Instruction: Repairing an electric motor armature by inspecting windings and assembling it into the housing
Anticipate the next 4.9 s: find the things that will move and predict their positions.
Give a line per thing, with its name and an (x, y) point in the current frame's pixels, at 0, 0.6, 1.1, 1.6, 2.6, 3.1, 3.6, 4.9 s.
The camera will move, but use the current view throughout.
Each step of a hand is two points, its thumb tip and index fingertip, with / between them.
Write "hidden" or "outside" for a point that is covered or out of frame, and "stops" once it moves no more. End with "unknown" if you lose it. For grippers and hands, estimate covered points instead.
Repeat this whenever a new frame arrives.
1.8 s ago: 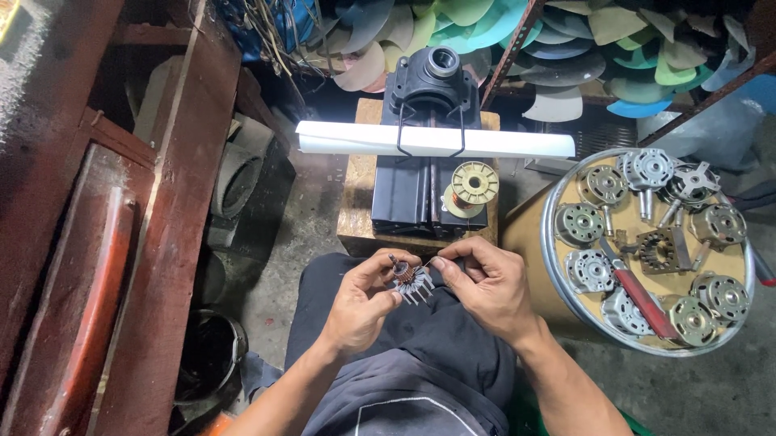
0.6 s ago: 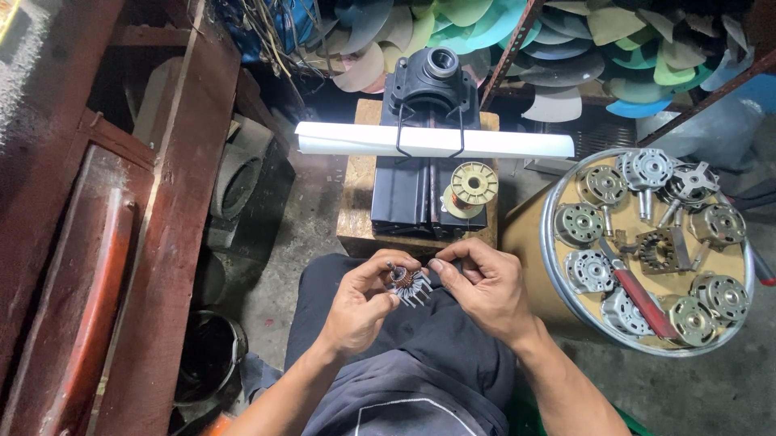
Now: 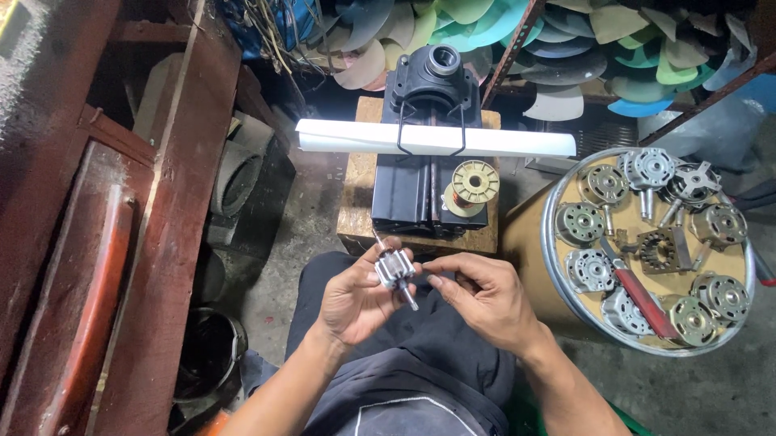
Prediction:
small motor armature with copper commutator: (394, 268) (399, 258) (409, 276) (413, 278) (418, 282) (414, 281) (413, 282) (404, 266)
left hand: (378, 281)/(398, 242) (380, 262)/(395, 242) (406, 265)/(400, 265) (412, 271)/(408, 265) (409, 299)/(422, 263) (406, 299)/(418, 260) (404, 301)/(415, 262) (394, 265)/(397, 252)
right hand: (432, 276)/(421, 271) (428, 279)/(416, 278) (425, 264)/(422, 265) (427, 260)/(424, 258) (439, 263)/(446, 268) (439, 264)/(446, 270) (439, 265)/(445, 271) (423, 273)/(417, 272)

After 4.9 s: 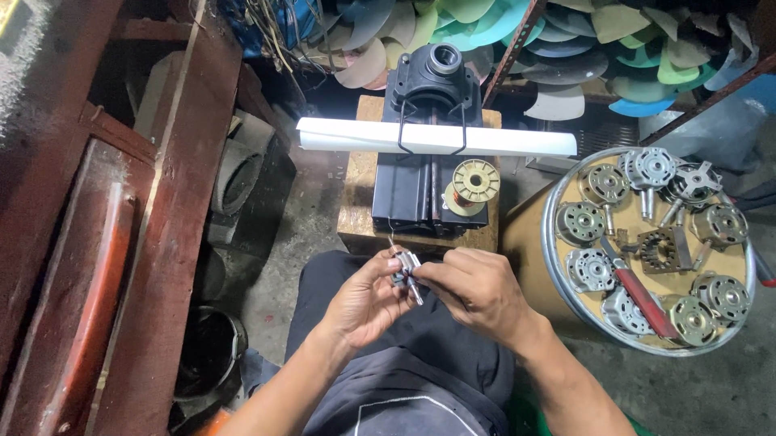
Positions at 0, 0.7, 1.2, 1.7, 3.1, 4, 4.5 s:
small motor armature with copper commutator: (405, 266) (416, 278) (416, 281) (417, 281) (404, 256) (406, 275) (411, 275)
left hand: (395, 265)/(398, 252) (413, 275)/(414, 262) (414, 294)/(419, 253) (409, 297)/(415, 254) (392, 270)/(407, 237) (403, 268)/(405, 259) (407, 271)/(408, 259)
right hand: (425, 273)/(418, 272) (428, 258)/(427, 256) (430, 263)/(434, 263) (440, 260)/(448, 267) (434, 283)/(428, 271) (418, 273)/(417, 268) (426, 262)/(421, 262)

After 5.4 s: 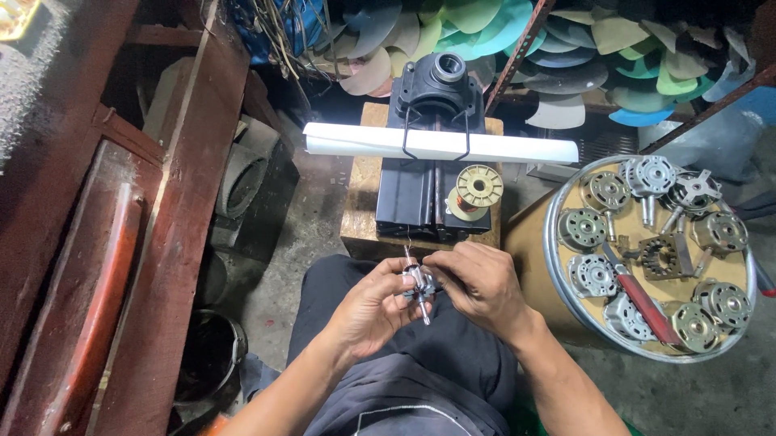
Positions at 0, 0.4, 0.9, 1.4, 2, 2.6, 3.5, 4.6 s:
small motor armature with copper commutator: (416, 281) (418, 281) (421, 287) (420, 288) (419, 288) (401, 259) (381, 240) (361, 224)
left hand: (413, 280)/(411, 265) (416, 295)/(417, 257) (411, 305)/(417, 262) (413, 306)/(414, 267) (411, 306)/(411, 268) (390, 273)/(396, 239) (371, 252)/(373, 221) (355, 232)/(353, 215)
right hand: (428, 267)/(428, 261) (428, 272)/(436, 268) (443, 274)/(458, 278) (444, 272)/(458, 278) (444, 271)/(457, 276) (432, 274)/(424, 270) (442, 265)/(436, 248) (445, 238)/(444, 218)

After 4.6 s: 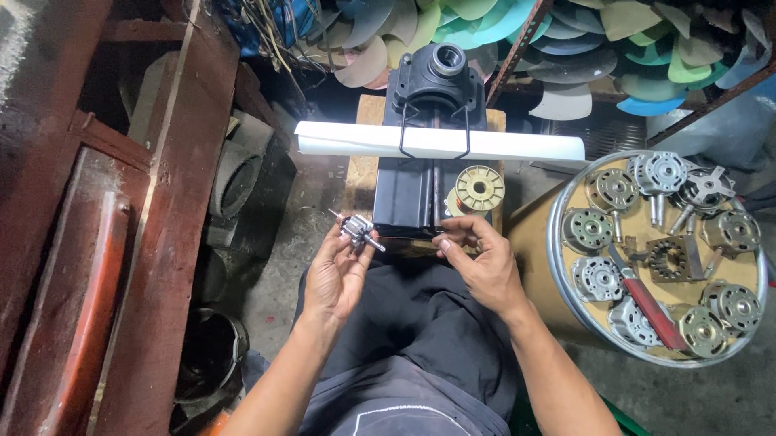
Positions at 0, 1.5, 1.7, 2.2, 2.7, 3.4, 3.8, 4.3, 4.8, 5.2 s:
small motor armature with copper commutator: (356, 229) (401, 242) (404, 238) (407, 234) (414, 232) (431, 237) (431, 239) (425, 233) stops
left hand: (350, 238)/(348, 219) (432, 255)/(411, 222) (432, 248)/(416, 222) (433, 241)/(419, 222) (431, 238)/(420, 219) (450, 246)/(438, 225) (446, 251)/(439, 228) (443, 241)/(433, 221) stops
right hand: (442, 244)/(442, 223) (437, 235)/(438, 224) (440, 233)/(440, 222) (444, 235)/(454, 219) (449, 236)/(454, 221) (460, 235)/(459, 239) (458, 237)/(461, 245) (464, 235)/(462, 219) (461, 235)/(458, 233) (459, 239)/(460, 238)

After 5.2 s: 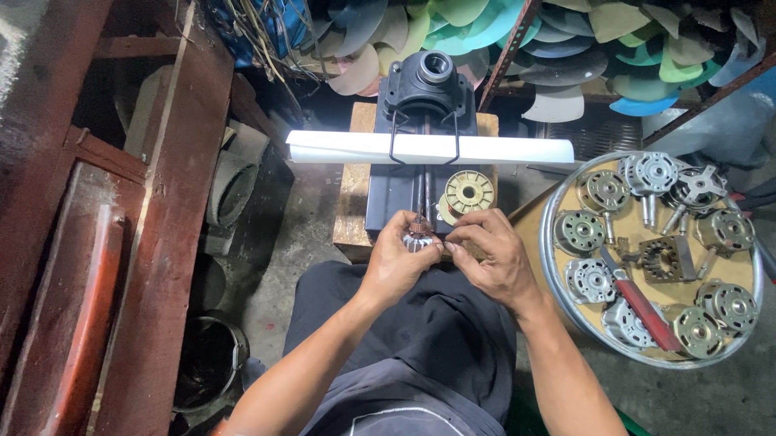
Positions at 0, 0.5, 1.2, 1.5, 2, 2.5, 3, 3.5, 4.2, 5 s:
right hand: (450, 243)/(451, 242) (447, 251)/(444, 239) (437, 247)/(438, 240) (439, 243)/(439, 240) (440, 242)/(439, 238) (443, 245)/(444, 223) (445, 242)/(441, 237) (445, 239)/(440, 237) (452, 246)/(453, 224) (448, 241)/(453, 224)

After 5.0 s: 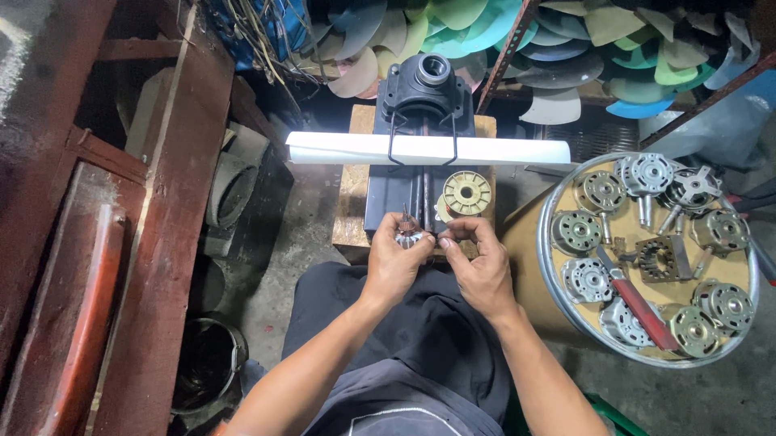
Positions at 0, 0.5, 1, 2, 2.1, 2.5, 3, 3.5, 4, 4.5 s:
small motor armature with copper commutator: (409, 235) (412, 236) (400, 232) (381, 225) (374, 223) (372, 216) (364, 227) (357, 240) (359, 247) (370, 236)
cream spool of copper wire: (466, 195) (466, 195) (466, 195) (466, 195) (466, 195) (460, 192) (459, 197) (439, 253) (415, 270) (411, 274)
left hand: (428, 239)/(416, 225) (432, 240)/(420, 227) (417, 232)/(404, 221) (408, 225)/(389, 213) (400, 218)/(380, 207) (403, 209)/(379, 195) (395, 219)/(374, 204) (383, 229)/(369, 214) (384, 238)/(373, 223) (395, 229)/(383, 215)
right hand: (446, 241)/(451, 224) (443, 242)/(447, 220) (455, 235)/(460, 216) (477, 207)/(469, 202) (466, 227)/(466, 203) (462, 209)/(462, 198) (479, 197)/(479, 183) (455, 248)/(456, 230) (429, 267)/(424, 250) (421, 266)/(414, 258)

